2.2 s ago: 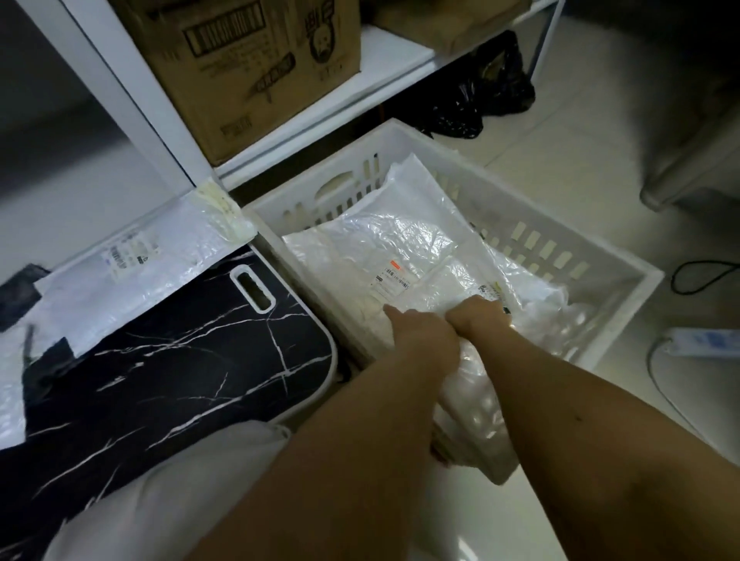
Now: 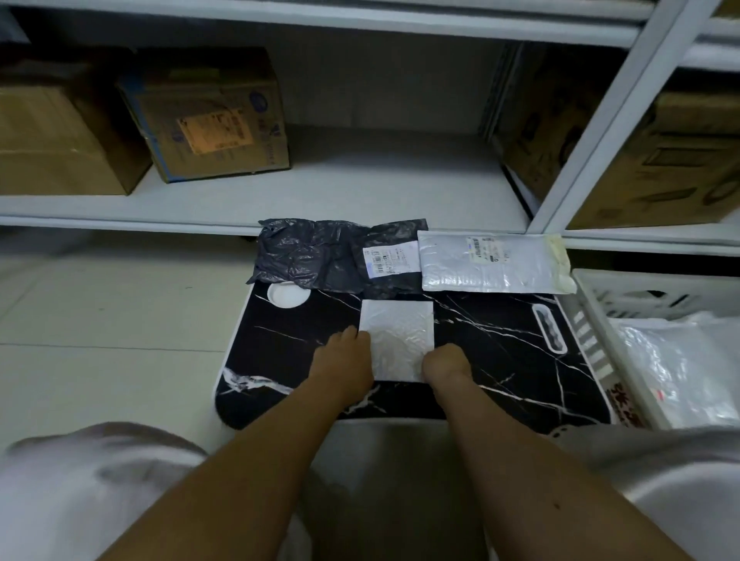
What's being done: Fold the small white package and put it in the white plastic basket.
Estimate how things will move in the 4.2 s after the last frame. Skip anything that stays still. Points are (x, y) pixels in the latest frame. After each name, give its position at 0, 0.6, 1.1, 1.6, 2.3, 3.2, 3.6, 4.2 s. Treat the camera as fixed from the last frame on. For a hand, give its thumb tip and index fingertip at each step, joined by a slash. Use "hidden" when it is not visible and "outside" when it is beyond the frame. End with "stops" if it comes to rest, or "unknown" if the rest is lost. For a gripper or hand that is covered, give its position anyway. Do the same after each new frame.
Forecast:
small white square package: (397, 339) (402, 361) (401, 358) (401, 359) (399, 356) (400, 360) (399, 362) (402, 376)
left hand: (364, 366)/(364, 340) (402, 422)/(400, 371) (394, 407)/(400, 373) (397, 388)/(394, 346) (399, 366)/(394, 339) (396, 359)/(375, 334) (394, 393)/(384, 352) (373, 385)/(361, 357)
right hand: (433, 360)/(433, 362) (403, 417)/(406, 387) (397, 405)/(401, 400) (409, 388)/(406, 356) (401, 357)/(399, 340) (413, 357)/(431, 327) (400, 390)/(411, 353) (426, 378)/(446, 372)

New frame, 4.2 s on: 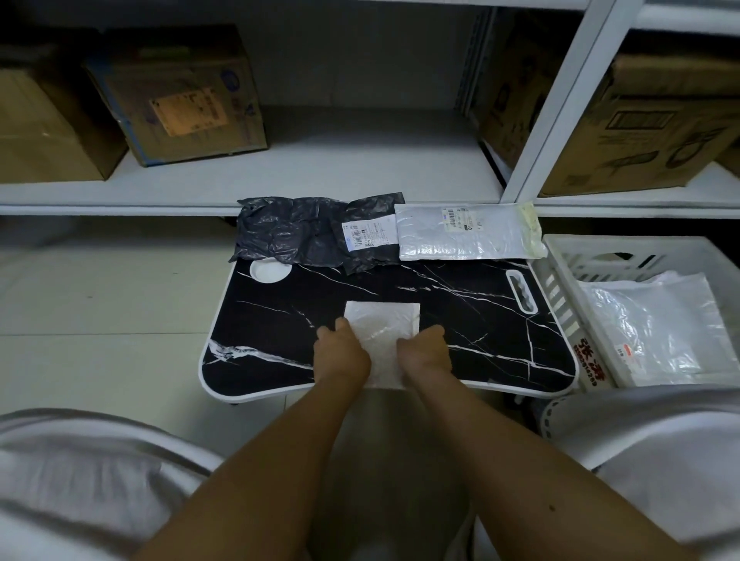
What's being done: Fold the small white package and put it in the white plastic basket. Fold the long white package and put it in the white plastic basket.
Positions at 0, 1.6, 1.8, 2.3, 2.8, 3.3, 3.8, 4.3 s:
small white square package: (382, 340) (662, 354) (651, 345) (625, 344) (622, 341) hidden hidden hidden
long white package with yellow end: (469, 231) (469, 231) (469, 231) (469, 231) (469, 231) (469, 231) (463, 228) (427, 273)
left hand: (353, 349)/(342, 325) (615, 327)/(628, 315) (604, 320)/(613, 309) (610, 319)/(599, 315) (615, 322)/(603, 313) (521, 285)/(511, 270) (432, 272)/(432, 241) (389, 320)/(393, 280)
right hand: (404, 341)/(423, 336) (705, 369)/(701, 366) (650, 365)/(649, 368) (578, 359)/(585, 340) (575, 356)/(578, 347) (590, 255)/(583, 263) (499, 255)/(489, 252) (454, 300)/(450, 294)

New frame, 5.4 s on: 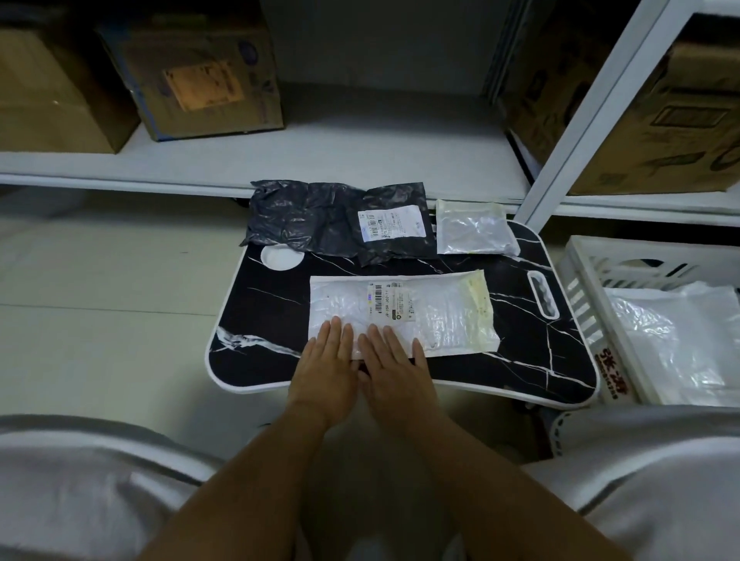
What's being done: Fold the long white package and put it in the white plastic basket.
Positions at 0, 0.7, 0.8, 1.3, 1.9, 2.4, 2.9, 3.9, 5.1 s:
left hand: (356, 356)/(344, 317) (354, 326)/(349, 294) (353, 319)/(347, 289) (368, 307)/(367, 292) (380, 307)/(378, 280) (424, 317)/(420, 286) (414, 317)/(421, 287) (396, 324)/(375, 282) (389, 332)/(377, 299)
right hand: (360, 365)/(370, 354) (352, 328)/(360, 302) (352, 326)/(361, 294) (378, 305)/(378, 287) (390, 306)/(406, 280) (423, 308)/(437, 283) (445, 305)/(454, 281) (399, 317)/(404, 289) (425, 328)/(433, 310)

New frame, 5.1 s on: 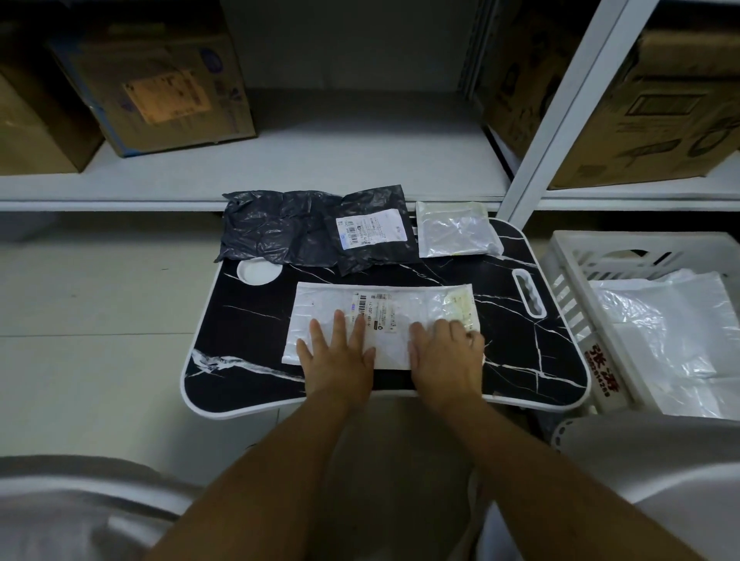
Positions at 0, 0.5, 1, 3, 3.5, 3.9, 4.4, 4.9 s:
long white package with yellow end: (383, 326) (380, 327) (381, 325) (706, 352) (691, 338) (658, 346) (656, 343) (685, 319)
left hand: (372, 344)/(358, 310) (375, 345)/(335, 303) (304, 331)/(287, 316) (655, 295)/(645, 293) (631, 320)/(655, 312) (613, 339)/(635, 332) (613, 342)/(623, 336) (615, 295)/(622, 283)
right hand: (408, 337)/(416, 317) (409, 336)/(435, 296) (463, 325)/(486, 305) outside (680, 340)/(699, 319) (635, 342)/(658, 332) (640, 342)/(661, 333) (658, 276)/(664, 285)

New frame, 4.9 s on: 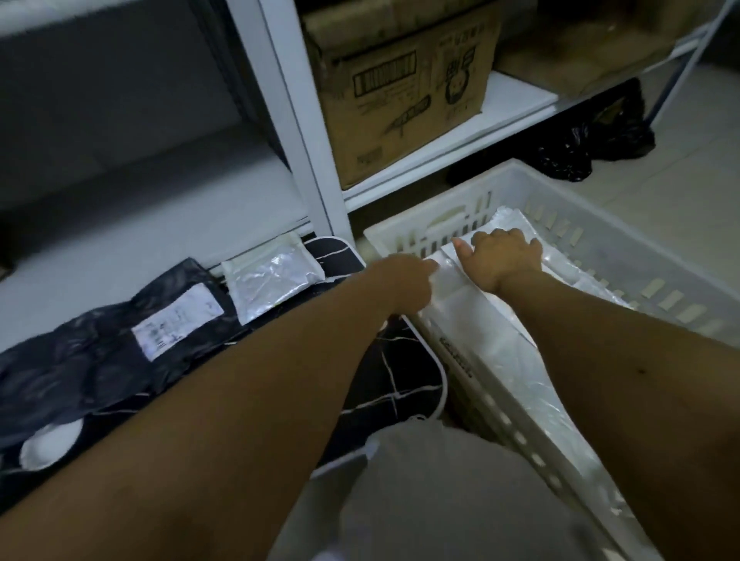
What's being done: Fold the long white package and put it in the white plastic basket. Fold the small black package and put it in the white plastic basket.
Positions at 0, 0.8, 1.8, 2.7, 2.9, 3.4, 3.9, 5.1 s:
long white package with yellow end: (509, 260) (506, 281) stops
small black package with white label: (177, 322) (192, 316) (237, 372) (248, 404) (249, 399) (244, 410) (250, 414) (249, 417)
left hand: (425, 280)/(433, 260) (136, 426)/(134, 405) (152, 438)/(141, 444) (206, 530)/(198, 467) (204, 483)/(200, 454) (197, 496)/(201, 471) (232, 498)/(211, 444) (209, 462)/(207, 422)
right hand: (458, 240)/(476, 239) (201, 369)/(221, 355) (199, 485)/(198, 485) (216, 522)/(240, 476) (234, 476)/(231, 444) (245, 481)/(235, 473) (217, 506)/(225, 440) (221, 442)/(215, 417)

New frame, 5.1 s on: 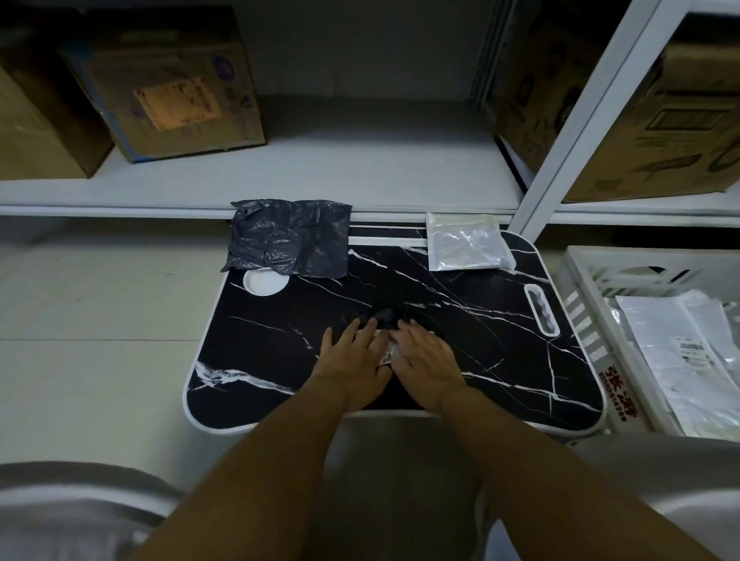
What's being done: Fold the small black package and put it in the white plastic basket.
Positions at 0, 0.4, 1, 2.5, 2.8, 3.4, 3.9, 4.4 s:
left hand: (388, 359)/(386, 329) (396, 359)/(390, 318) (386, 341)/(363, 308) (384, 379)/(390, 355) (391, 363)/(383, 325) (387, 352)/(381, 318) (389, 353)/(347, 322) (390, 396)/(386, 354)
right hand: (394, 350)/(387, 329) (386, 335)/(383, 311) (398, 331)/(424, 310) (403, 377)/(401, 362) (394, 357)/(392, 322) (393, 346)/(399, 315) (400, 348)/(440, 323) (387, 417)/(397, 378)

